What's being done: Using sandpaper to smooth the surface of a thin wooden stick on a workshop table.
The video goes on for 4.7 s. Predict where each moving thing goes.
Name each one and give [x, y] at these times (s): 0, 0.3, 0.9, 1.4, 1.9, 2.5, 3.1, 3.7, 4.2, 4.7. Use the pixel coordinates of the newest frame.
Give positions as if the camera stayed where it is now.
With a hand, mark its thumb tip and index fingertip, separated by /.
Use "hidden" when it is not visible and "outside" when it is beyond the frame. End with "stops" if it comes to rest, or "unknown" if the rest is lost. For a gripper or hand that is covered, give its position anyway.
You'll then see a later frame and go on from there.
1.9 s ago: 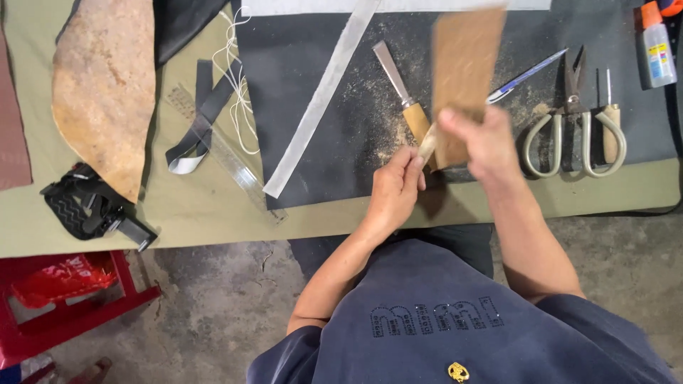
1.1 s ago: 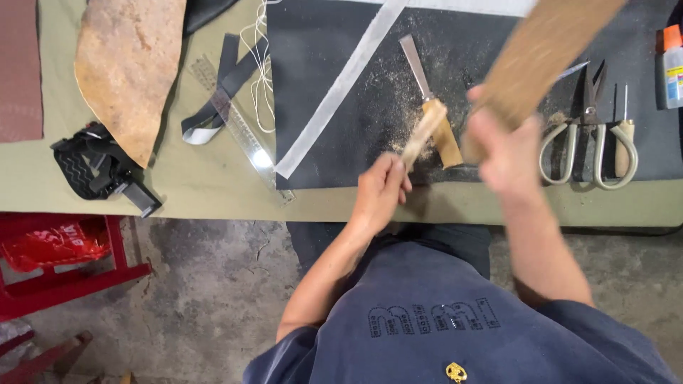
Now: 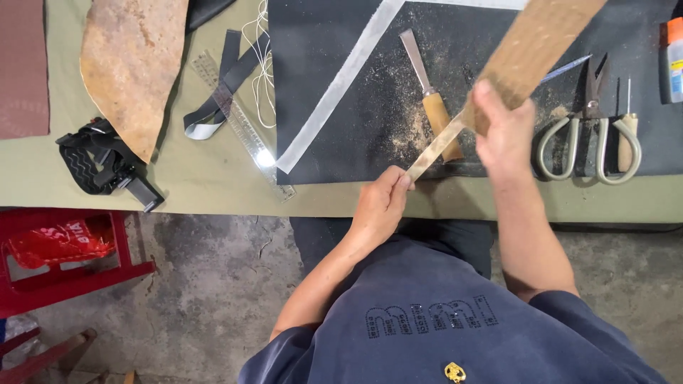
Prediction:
brown sandpaper sheet: [528, 51] [468, 84] [499, 74] [436, 108] [488, 61] [548, 64] [464, 104] [467, 86] [423, 126] [467, 85]
thin pale wooden stick: [448, 134] [413, 165] [428, 146] [478, 74] [426, 143] [414, 124] [415, 165] [410, 149] [460, 95] [415, 156]
left hand: [403, 178]/[411, 188] [402, 170]/[408, 181] [402, 170]/[410, 181] [389, 169]/[397, 180] [391, 177]/[398, 188] [379, 175]/[385, 182] [406, 175]/[412, 183] [388, 170]/[395, 182] [385, 175]/[392, 185] [386, 179]/[392, 190]
right hand: [464, 92]/[475, 89] [423, 127]/[434, 115] [438, 115]/[447, 109] [403, 133]/[416, 126] [432, 103]/[445, 101] [488, 93]/[505, 91] [424, 135]/[429, 134] [418, 124]/[429, 118] [402, 146]/[412, 151] [432, 126]/[438, 121]

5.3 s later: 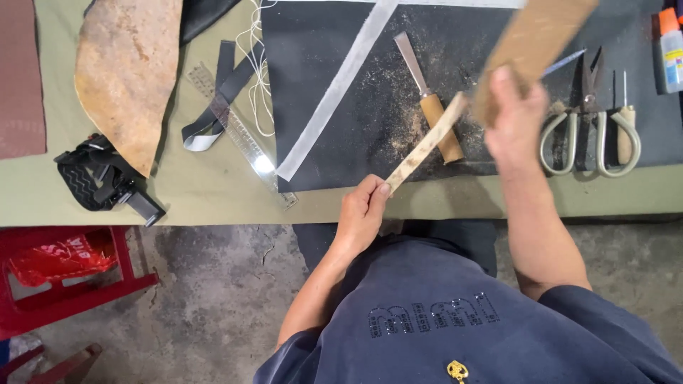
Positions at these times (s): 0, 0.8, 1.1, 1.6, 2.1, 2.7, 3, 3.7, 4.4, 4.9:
brown sandpaper sheet: [530, 45] [459, 90] [446, 114] [516, 63] [457, 98] [482, 71] [398, 140] [414, 138] [482, 80] [417, 148]
thin pale wooden stick: [425, 147] [419, 159] [404, 149] [450, 136] [427, 158] [440, 139] [436, 136] [439, 124] [410, 145] [447, 135]
wooden-handled chisel: [425, 93] [425, 93] [425, 93] [440, 87] [440, 81] stops
left hand: [385, 186]/[384, 202] [393, 180]/[397, 192] [382, 175]/[388, 188] [382, 200]/[382, 216] [393, 190]/[397, 202] [382, 197]/[387, 209] [388, 183]/[394, 196] [385, 183]/[393, 198] [379, 194]/[385, 190] [394, 185]/[398, 184]
right hand: [498, 66]/[505, 58] [431, 124]/[437, 127] [423, 132]/[436, 129] [489, 82]/[493, 90] [429, 118]/[437, 123] [447, 101]/[457, 106] [386, 162]/[396, 163] [410, 162]/[417, 146] [458, 115]/[471, 110] [404, 169]/[408, 166]

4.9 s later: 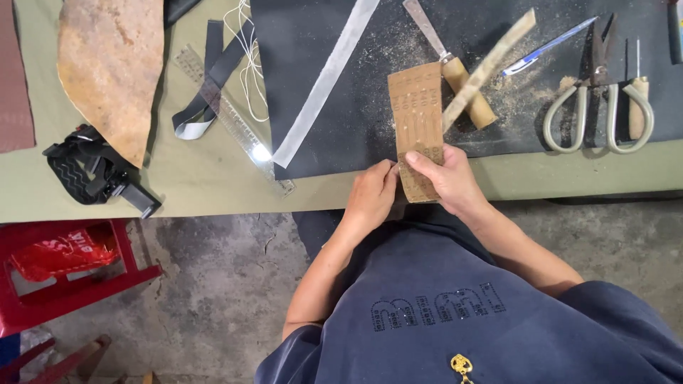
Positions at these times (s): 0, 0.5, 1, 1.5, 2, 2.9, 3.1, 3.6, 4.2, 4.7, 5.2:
brown sandpaper sheet: [418, 130] [425, 99] [425, 101] [432, 103] [411, 129] [423, 124] [416, 123] [429, 98] [498, 58] [412, 134] [397, 146]
thin pale wooden stick: [450, 115] [455, 95] [447, 104] [414, 137] [446, 117] [452, 78] [448, 99] [460, 80] [433, 114] [399, 181] [418, 118]
wooden-handled chisel: [446, 58] [446, 58] [446, 58] [446, 58] [446, 58] [446, 58] [446, 58] [446, 58] [450, 41] [439, 33] [439, 33]
left hand: [395, 169]/[399, 169] [383, 174]/[392, 187] [384, 172]/[394, 185] [375, 171]/[385, 184] [387, 169]/[395, 183] [379, 160]/[389, 176] [387, 163]/[396, 180] [380, 171]/[390, 187] [369, 179]/[377, 197] [395, 185]/[391, 205] [393, 181]/[398, 211]
right hand: [405, 153]/[409, 149] [418, 124]/[424, 123] [415, 122]/[426, 127] [422, 121]/[449, 111] [397, 153]/[403, 144] [403, 146]/[420, 132] [402, 142]/[410, 133] [415, 120]/[420, 115] [461, 76]/[470, 71] [406, 154]/[408, 141] [396, 163]/[396, 150]

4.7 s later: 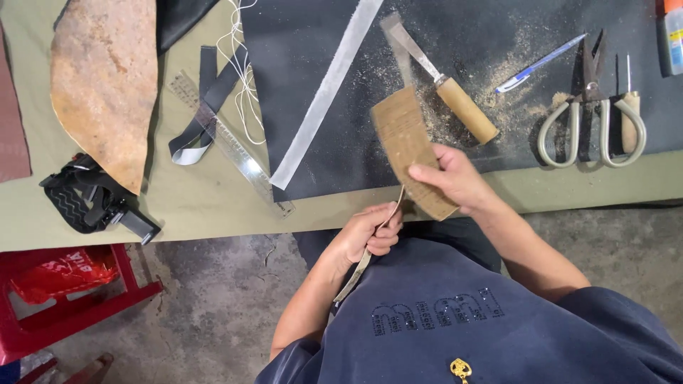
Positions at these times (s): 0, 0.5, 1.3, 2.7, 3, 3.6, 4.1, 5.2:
brown sandpaper sheet: [411, 151] [396, 164] [469, 92] [420, 154] [439, 128] [430, 129] [411, 145] [475, 99]
thin pale wooden stick: [399, 198] [416, 136] [429, 156] [444, 108] [412, 174] [458, 112] [442, 109] [441, 155]
left hand: [395, 202]/[392, 223] [393, 199]/[398, 228] [379, 211]/[385, 231] [403, 184]/[408, 200] [401, 190]/[408, 206] [396, 192]/[407, 201] [396, 188]/[405, 201] [401, 200]/[408, 220]
right hand: [406, 172]/[406, 158] [395, 181]/[395, 167] [442, 121]/[452, 119] [411, 168]/[418, 158] [423, 146]/[429, 144] [414, 151]/[419, 147] [405, 158]/[409, 154] [458, 115]/[464, 111]

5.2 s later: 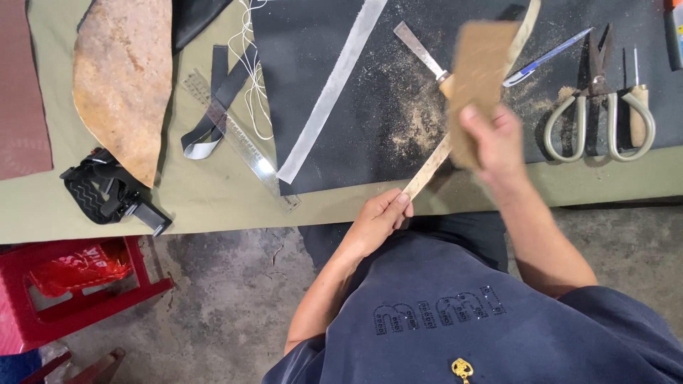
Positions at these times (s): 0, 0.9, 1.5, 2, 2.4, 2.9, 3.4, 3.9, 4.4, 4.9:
brown sandpaper sheet: [477, 92] [423, 148] [459, 109] [469, 97] [446, 108] [473, 90] [395, 154] [402, 152] stops
thin pale wooden stick: [444, 149] [449, 96] [492, 102] [435, 155] [476, 101] [418, 110] [431, 125] [431, 115] stops
left hand: [404, 194]/[411, 214] [399, 187]/[402, 177] [392, 202]/[403, 212] [394, 200]/[401, 212] [394, 194]/[402, 203] [380, 189]/[386, 195] [387, 180]/[393, 185] [385, 181]/[388, 190] stops
right hand: [460, 108]/[466, 105] [409, 168]/[417, 155] [434, 128]/[439, 120] [440, 118]/[448, 111] [427, 130]/[436, 127] [441, 103]/[459, 112] [390, 166]/[398, 162] [386, 167]/[394, 158] [389, 165]/[398, 155] [392, 163]/[400, 156]

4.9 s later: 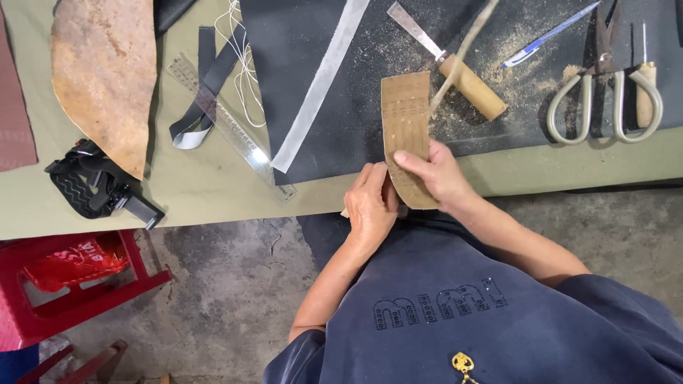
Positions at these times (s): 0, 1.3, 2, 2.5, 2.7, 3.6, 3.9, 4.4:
brown sandpaper sheet: [407, 141] [423, 131] [519, 56] [412, 138] [435, 107] [458, 90] [426, 117] [468, 88]
thin pale wooden stick: [437, 100] [453, 95] [441, 96] [445, 107] [466, 82] [426, 136] [457, 93] [501, 78]
wooden-handled chisel: [442, 57] [438, 60] [453, 60] [436, 77] [461, 90] [441, 67] stops
left hand: [387, 174]/[390, 178] [389, 173]/[400, 185] [368, 187]/[374, 204] [380, 181]/[388, 196] [381, 186]/[389, 200] [397, 184]/[396, 187] [401, 182]/[395, 183] [393, 187]/[394, 201]
right hand: [393, 150]/[400, 143] [411, 140]/[417, 132] [486, 70]/[490, 54] [401, 153]/[409, 147] [415, 123]/[423, 118] [437, 103]/[446, 101] [412, 131]/[419, 126] [446, 106]/[450, 100]

